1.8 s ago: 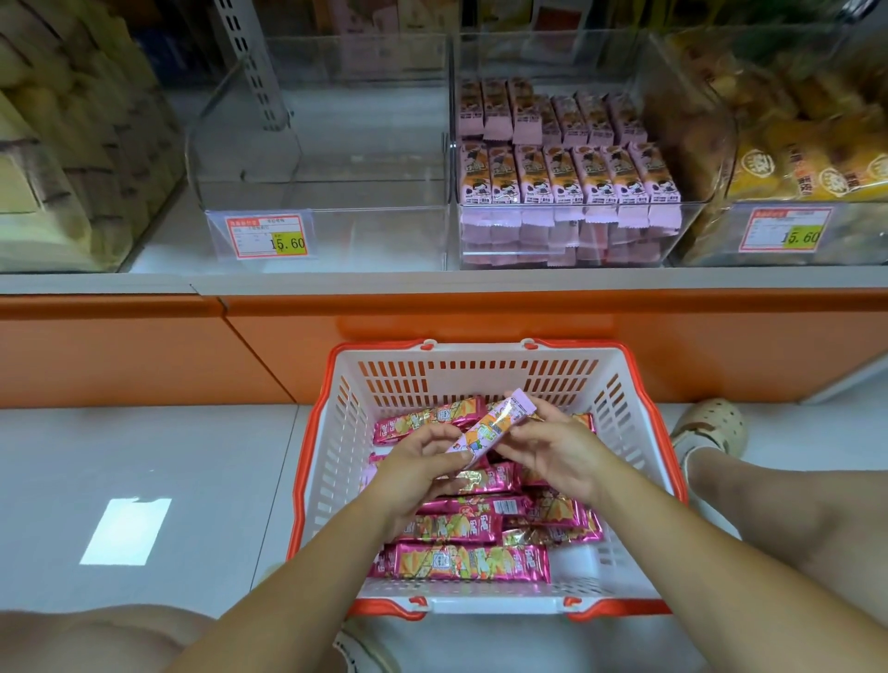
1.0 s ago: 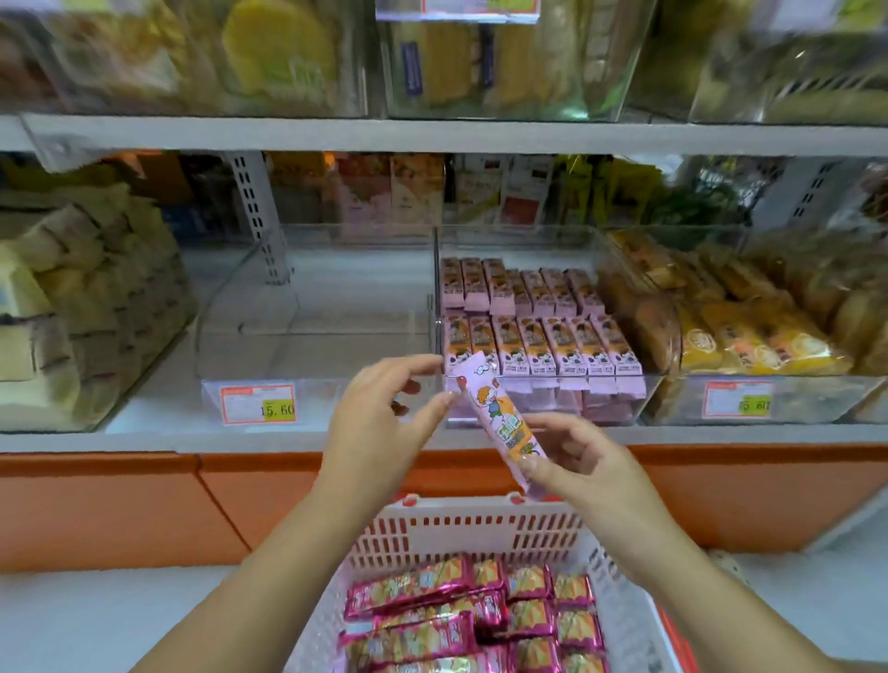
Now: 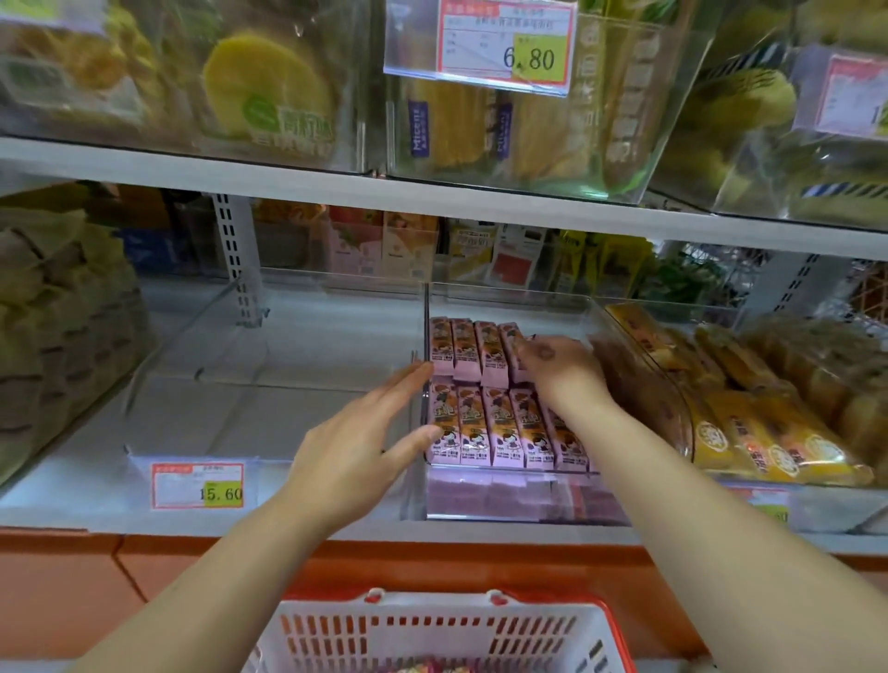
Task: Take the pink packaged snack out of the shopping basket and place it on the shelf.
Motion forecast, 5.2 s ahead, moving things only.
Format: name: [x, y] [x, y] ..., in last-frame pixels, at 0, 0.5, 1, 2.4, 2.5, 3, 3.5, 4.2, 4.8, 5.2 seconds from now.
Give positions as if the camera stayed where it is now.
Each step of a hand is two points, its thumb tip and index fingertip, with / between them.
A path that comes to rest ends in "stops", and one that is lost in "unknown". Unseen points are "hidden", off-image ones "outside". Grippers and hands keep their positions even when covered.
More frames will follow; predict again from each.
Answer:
light pink snack bar: hidden hidden hidden outside outside outside [520, 576] [543, 353] stops
left hand: [448, 423]/[442, 351] outside/[367, 660] outside outside outside outside [456, 531]/[455, 464] [447, 394]/[440, 331] [360, 452]/[361, 400] outside
right hand: [524, 337]/[530, 341] [481, 631]/[469, 612] outside outside outside outside [550, 610]/[546, 564] [551, 351]/[552, 349] [590, 434]/[572, 400] outside

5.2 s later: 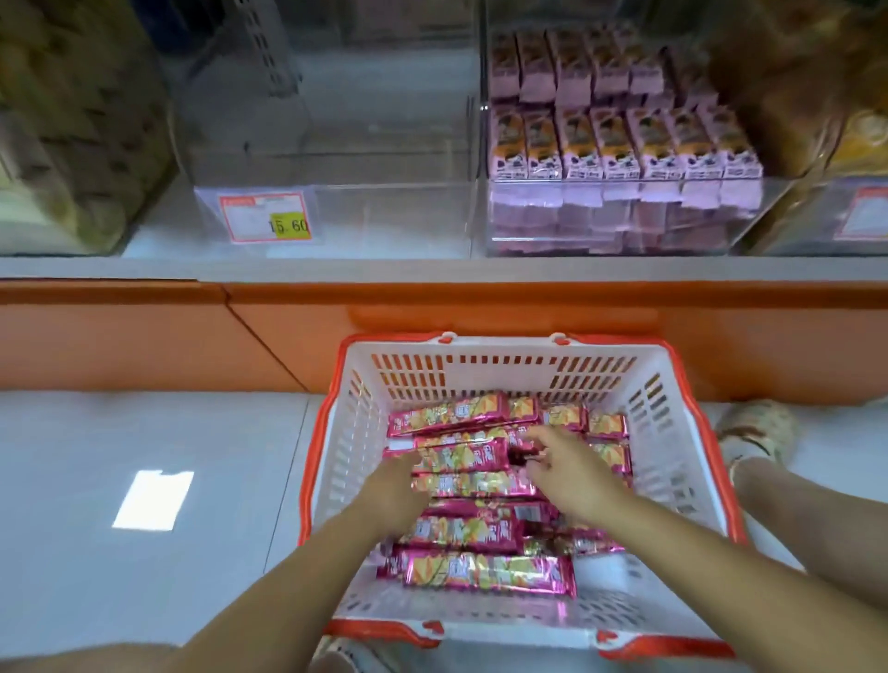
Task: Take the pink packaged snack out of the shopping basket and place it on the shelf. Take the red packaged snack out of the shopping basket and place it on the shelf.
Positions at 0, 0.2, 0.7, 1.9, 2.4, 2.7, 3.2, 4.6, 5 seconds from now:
light pink snack bar: hidden hidden hidden [521, 449] [553, 381] [694, 128] [677, 33] [671, 50] [671, 50]
long magenta-red snack pack: [472, 483] [472, 483] [466, 483] [548, 497] [548, 497] [548, 497] [548, 497] [548, 497] [536, 488]
left hand: [428, 488]/[420, 452] [415, 523]/[398, 500] [417, 534]/[409, 484] [486, 465]/[479, 422] [516, 368]/[521, 322] [514, 159]/[517, 69] [508, 95]/[494, 6] [464, 432]/[477, 399] [450, 507]/[454, 465]
right hand: [525, 458]/[516, 428] [504, 483]/[496, 458] [513, 497]/[503, 474] [548, 477]/[556, 444] [560, 426]/[573, 386] [699, 177]/[723, 145] [678, 46]/[692, 35] [555, 439]/[540, 418] [619, 490]/[588, 462]

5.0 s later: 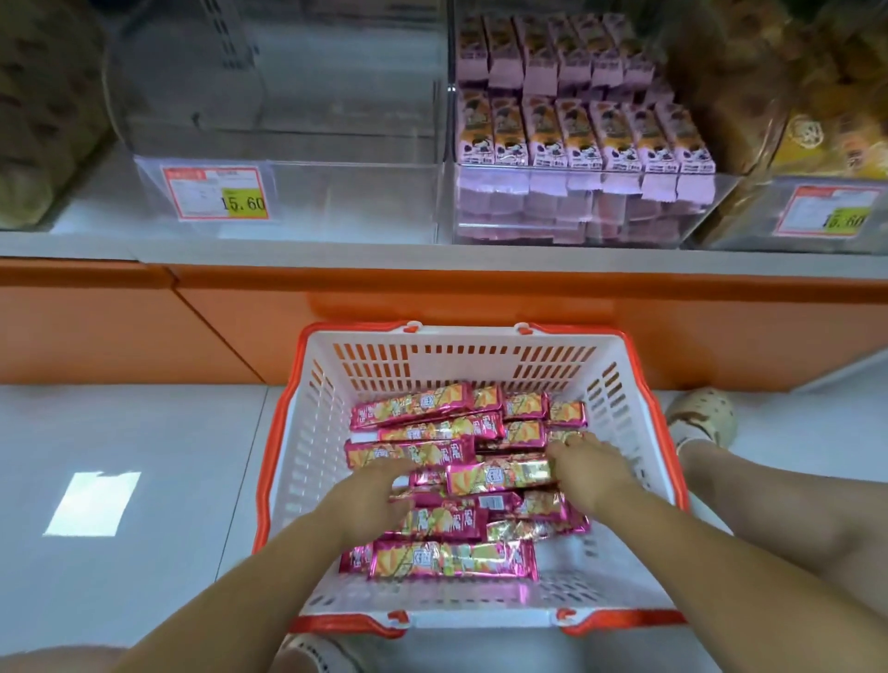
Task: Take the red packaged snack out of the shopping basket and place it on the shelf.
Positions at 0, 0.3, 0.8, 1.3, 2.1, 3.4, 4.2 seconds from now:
long magenta-red snack pack: [499, 475] [487, 511] [485, 426] [457, 415] outside [245, 138] [245, 138]
left hand: [415, 496]/[419, 454] [462, 502]/[456, 434] [473, 483]/[469, 456] [442, 470]/[452, 442] [118, 103]/[71, 33] [385, 380]/[397, 344] [393, 459]/[390, 415]
right hand: [578, 473]/[549, 448] [529, 496]/[510, 459] [517, 425]/[528, 389] [457, 424]/[460, 394] [228, 20]/[238, 14] [497, 365]/[484, 349] [458, 417]/[474, 414]

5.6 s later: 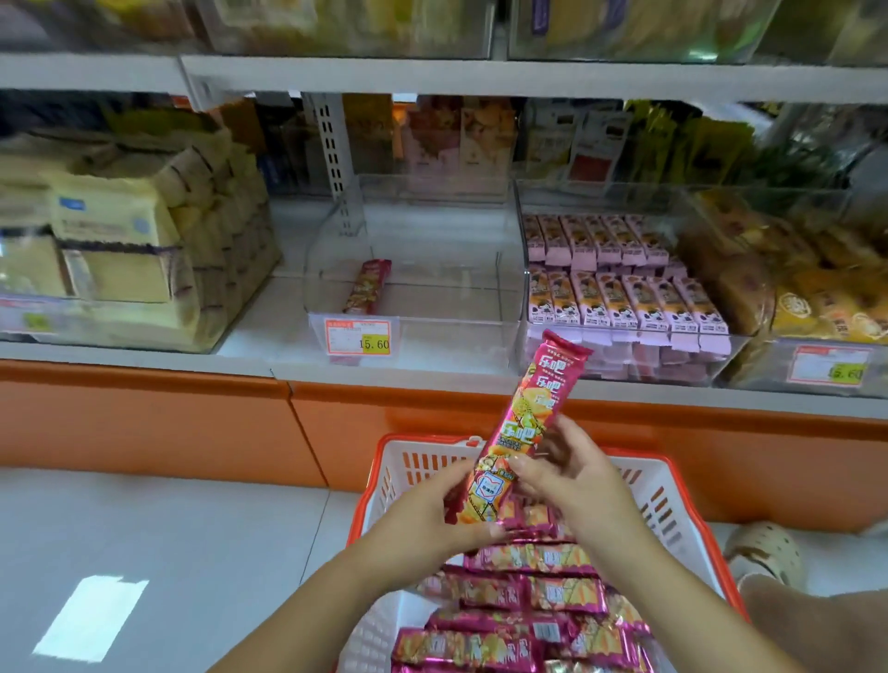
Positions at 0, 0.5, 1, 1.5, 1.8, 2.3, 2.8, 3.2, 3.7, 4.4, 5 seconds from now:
long magenta-red snack pack: [519, 427] [419, 223] [393, 295] stops
long magenta-red snack pack: [469, 588] [469, 588] [469, 588] [469, 588] [469, 588] [467, 579] [503, 531] [537, 537] [536, 531] [451, 302] [419, 296]
left hand: [508, 530]/[505, 467] [315, 279]/[289, 242] [317, 290]/[310, 254] [302, 283]/[290, 237] [423, 457]/[440, 419] [439, 575]/[443, 538] [475, 590]/[465, 516] [522, 588]/[512, 542] [533, 589]/[521, 550] [337, 278]/[332, 250] [310, 283]/[299, 234]
right hand: [510, 461]/[519, 413] [415, 225]/[419, 216] [396, 308]/[391, 307] [445, 244]/[437, 218] [538, 454]/[529, 431] [506, 596]/[503, 557] [537, 502]/[527, 468] [573, 458]/[576, 453] [555, 498]/[564, 465] [453, 320]/[459, 257] [422, 310]/[429, 307]

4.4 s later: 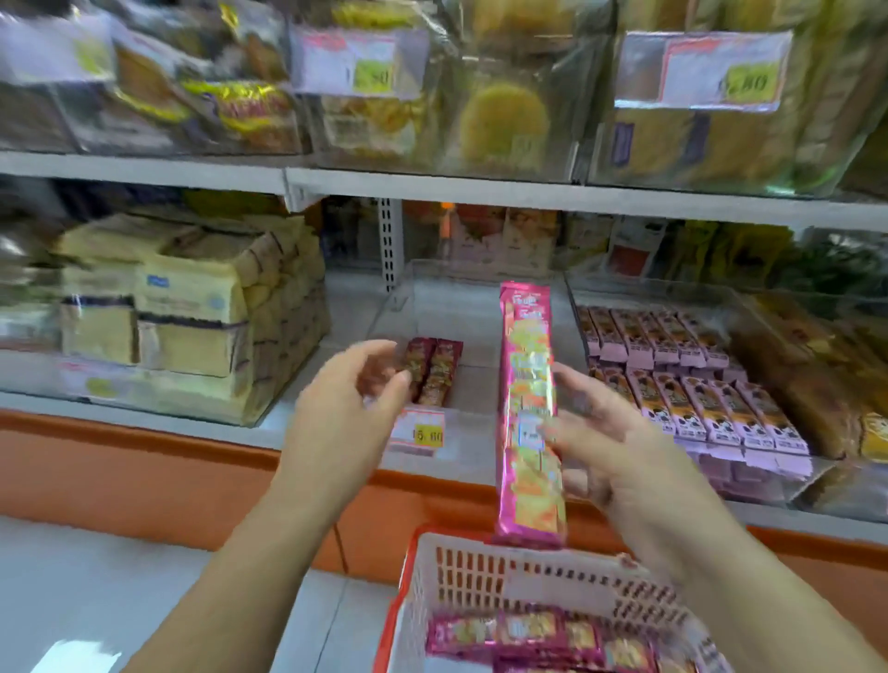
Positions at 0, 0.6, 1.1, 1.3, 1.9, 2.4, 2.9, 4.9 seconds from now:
long magenta-red snack pack: [529, 413] [465, 379] [464, 388] stops
long magenta-red snack pack: [495, 631] [495, 631] [495, 631] [495, 631] [499, 625] [522, 667] outside [496, 385]
left hand: [406, 374]/[402, 345] [368, 368]/[362, 320] [371, 379]/[358, 331] [448, 485]/[460, 442] outside/[471, 641] outside/[481, 613] outside [368, 374]/[364, 333]
right hand: [535, 436]/[537, 368] [470, 396]/[476, 392] [488, 347]/[490, 324] [582, 465]/[569, 442] [551, 630]/[563, 626] [557, 601]/[560, 596] [622, 614]/[620, 586] [500, 388]/[501, 385]

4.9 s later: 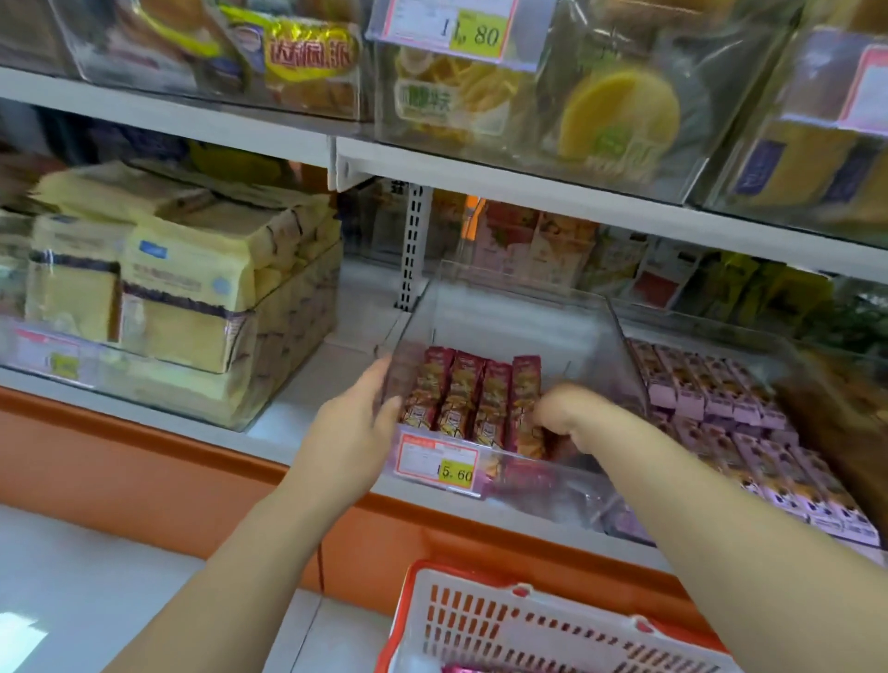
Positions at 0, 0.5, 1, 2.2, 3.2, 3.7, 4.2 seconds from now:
long magenta-red snack pack: outside outside outside outside outside [646, 447] [555, 422]
left hand: [393, 393]/[392, 343] [394, 402]/[387, 345] outside/[541, 662] outside/[472, 653] outside/[565, 645] [498, 417]/[481, 364] [397, 391]/[387, 336]
right hand: [532, 422]/[529, 416] [544, 403]/[548, 379] outside outside outside [631, 441]/[645, 386] [556, 414]/[559, 413]

